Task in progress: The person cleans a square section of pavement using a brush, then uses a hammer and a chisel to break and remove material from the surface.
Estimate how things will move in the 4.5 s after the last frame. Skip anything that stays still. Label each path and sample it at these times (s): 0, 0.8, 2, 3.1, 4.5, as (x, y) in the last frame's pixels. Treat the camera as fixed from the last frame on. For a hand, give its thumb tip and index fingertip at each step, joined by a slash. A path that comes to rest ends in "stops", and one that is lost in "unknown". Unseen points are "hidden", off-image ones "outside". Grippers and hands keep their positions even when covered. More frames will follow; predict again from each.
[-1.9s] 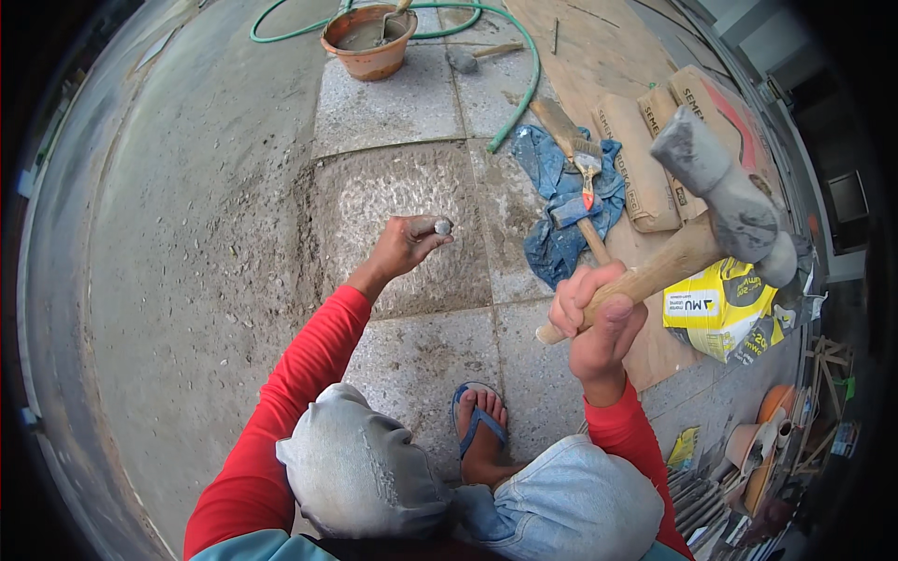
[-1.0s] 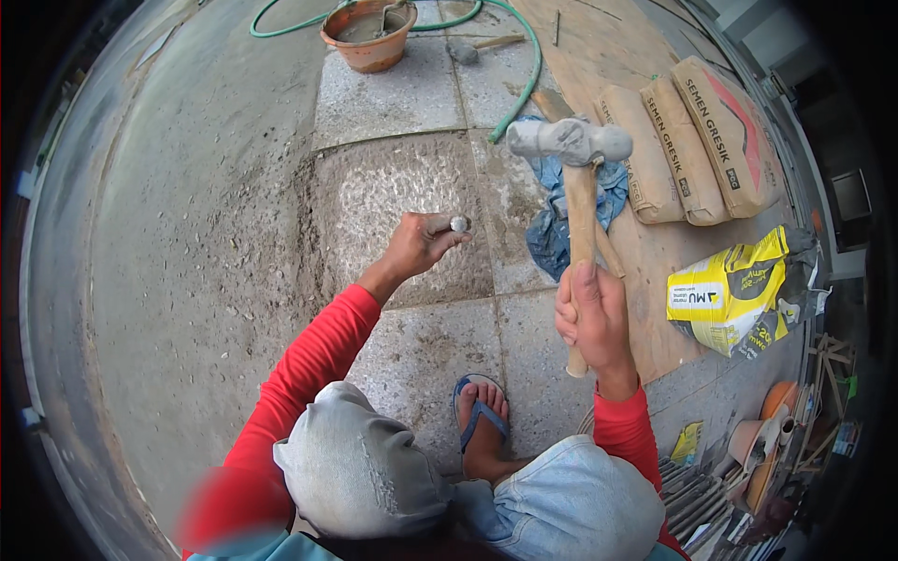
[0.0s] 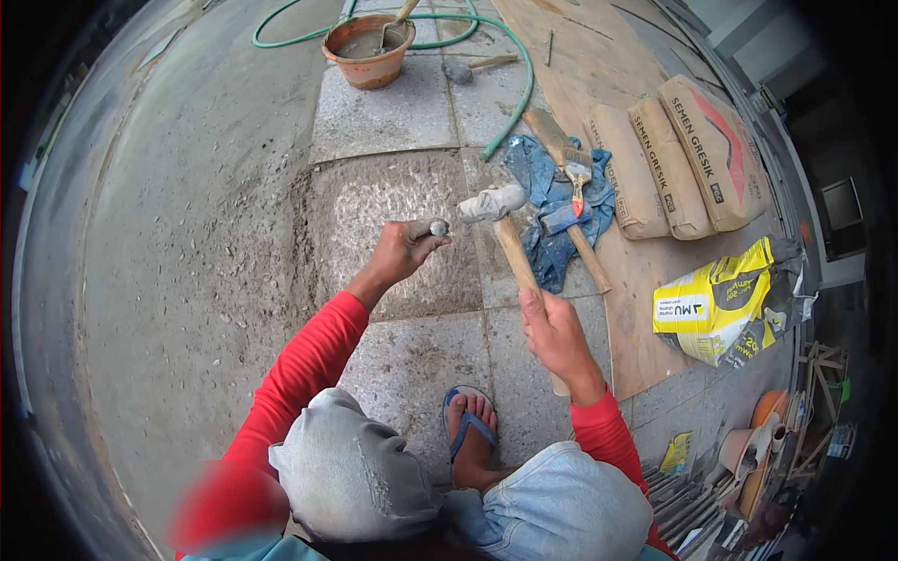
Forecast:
ball-peen hammer with wooden handle: (514, 255) (690, 246) (655, 269) (505, 302) (482, 111)
steel chisel: (432, 230) (437, 231) (455, 224) (370, 297) (260, 339)
left hand: (445, 242)/(445, 233) (449, 238)/(448, 228) (466, 237)/(468, 225) (390, 300)/(392, 293) (258, 318)/(276, 334)
right hand: (525, 289)/(530, 319) (619, 290)/(587, 316) (585, 297)/(566, 306) (503, 326)/(505, 348) (444, 196)/(436, 219)

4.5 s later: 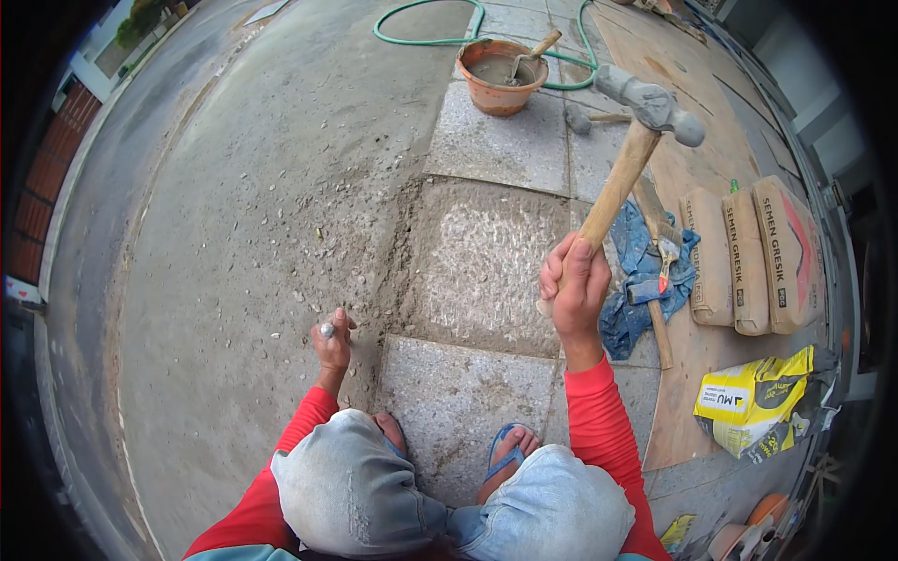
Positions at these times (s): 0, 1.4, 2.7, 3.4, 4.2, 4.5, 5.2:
ball-peen hammer with wooden handle: (620, 182) (461, 291) (609, 208) (640, 246) (540, 238) (619, 196) (553, 250)
steel chisel: (334, 328) (321, 337) (321, 340) (316, 337) (328, 336) (324, 342) (318, 339)
left hand: (339, 308)/(350, 328) (320, 311)/(339, 328) (326, 316)/(336, 332) (318, 312)/(327, 328) (337, 312)/(343, 327) (329, 315)/(338, 332) (316, 316)/(325, 335)
right hand: (570, 252)/(553, 269) (481, 317)/(498, 325) (585, 281)/(578, 293) (583, 283)/(575, 290) (550, 276)/(560, 288) (582, 248)/(577, 255) (563, 281)/(570, 291)

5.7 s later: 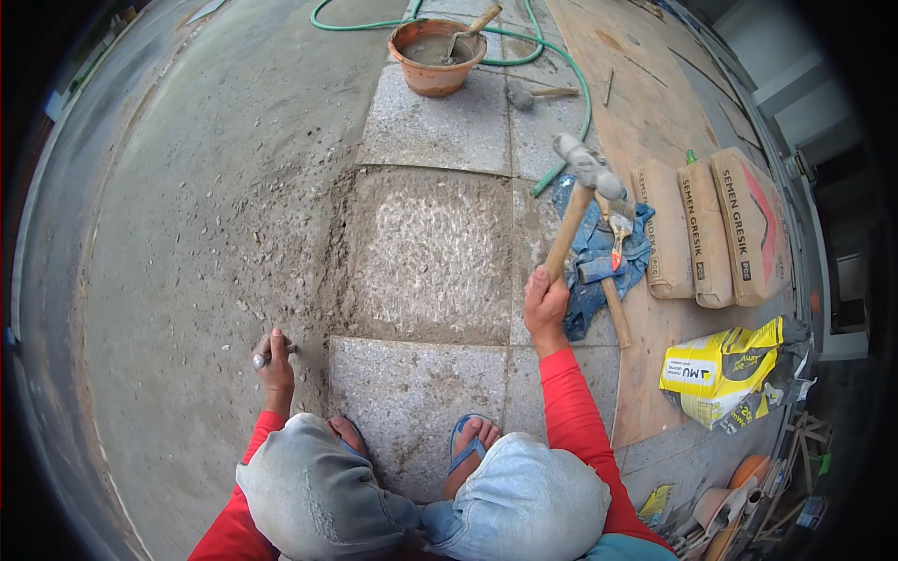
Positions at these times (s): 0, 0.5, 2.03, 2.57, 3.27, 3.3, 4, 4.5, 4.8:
ball-peen hammer with wooden handle: (570, 224) (646, 239) (549, 106) (477, 264) (567, 398) stops
steel chisel: (272, 355) (274, 358) (266, 358) (268, 360) (410, 411) (411, 410) (409, 447) stops
paintbrush with orange-tipped handle: (619, 233) (619, 233) (619, 233) (619, 233) (619, 233) (619, 233) (609, 205) (502, 262) (423, 282)
left hand: (274, 328)/(285, 347) (278, 331)/(288, 348) (267, 333)/(279, 352) (273, 334)/(283, 354) (415, 422)/(415, 406) (414, 426)/(413, 410) (380, 462)/(381, 452) (378, 461)/(380, 452) (372, 461)/(378, 450)
right hand: (538, 264)/(535, 275) (571, 263)/(560, 275) (510, 194)/(497, 213) (480, 307)/(484, 324) (597, 388)/(603, 385) (614, 362)/(617, 354) (598, 218)/(605, 215) (491, 276)/(496, 275) (421, 283)/(419, 278)

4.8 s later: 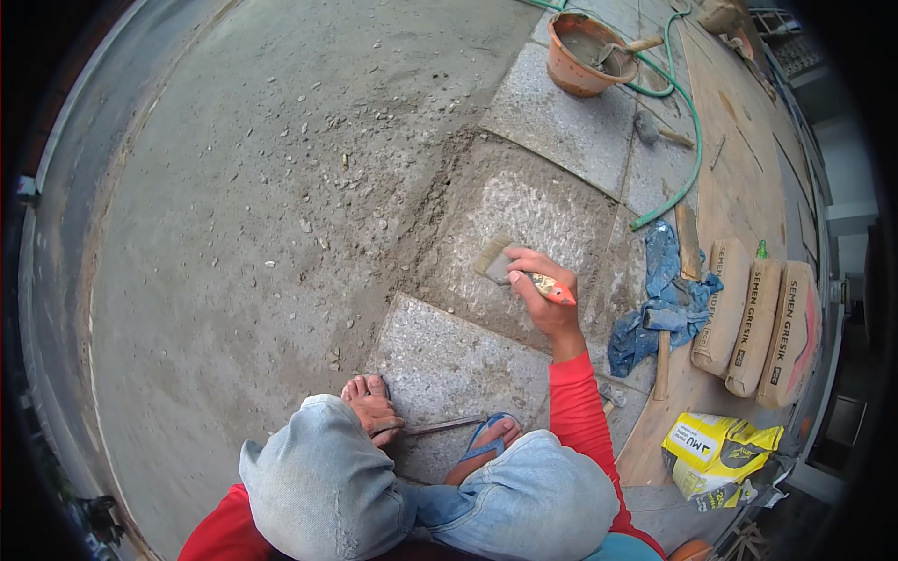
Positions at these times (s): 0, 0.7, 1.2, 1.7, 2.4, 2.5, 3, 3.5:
steel chisel: (432, 426) (439, 429) (442, 429) (444, 434) (435, 431) (435, 429) (446, 437) (449, 436)
paintbrush with orange-tipped handle: (522, 275) (455, 285) (413, 254) (420, 208) (592, 190) (542, 168) (466, 119) (465, 102)
left hand: (387, 427)/(397, 417) (389, 410)/(381, 394) (394, 397)/(376, 390) (397, 417)/(391, 401) (394, 433)/(393, 426) (396, 415)/(391, 411) stops
right hand: (522, 276)/(521, 270) (455, 287)/(466, 296) (427, 252)/(422, 250) (427, 206)/(422, 198) (576, 186)/(583, 186) (535, 170)/(543, 168) (478, 117)/(479, 120) (476, 96)/(471, 98)

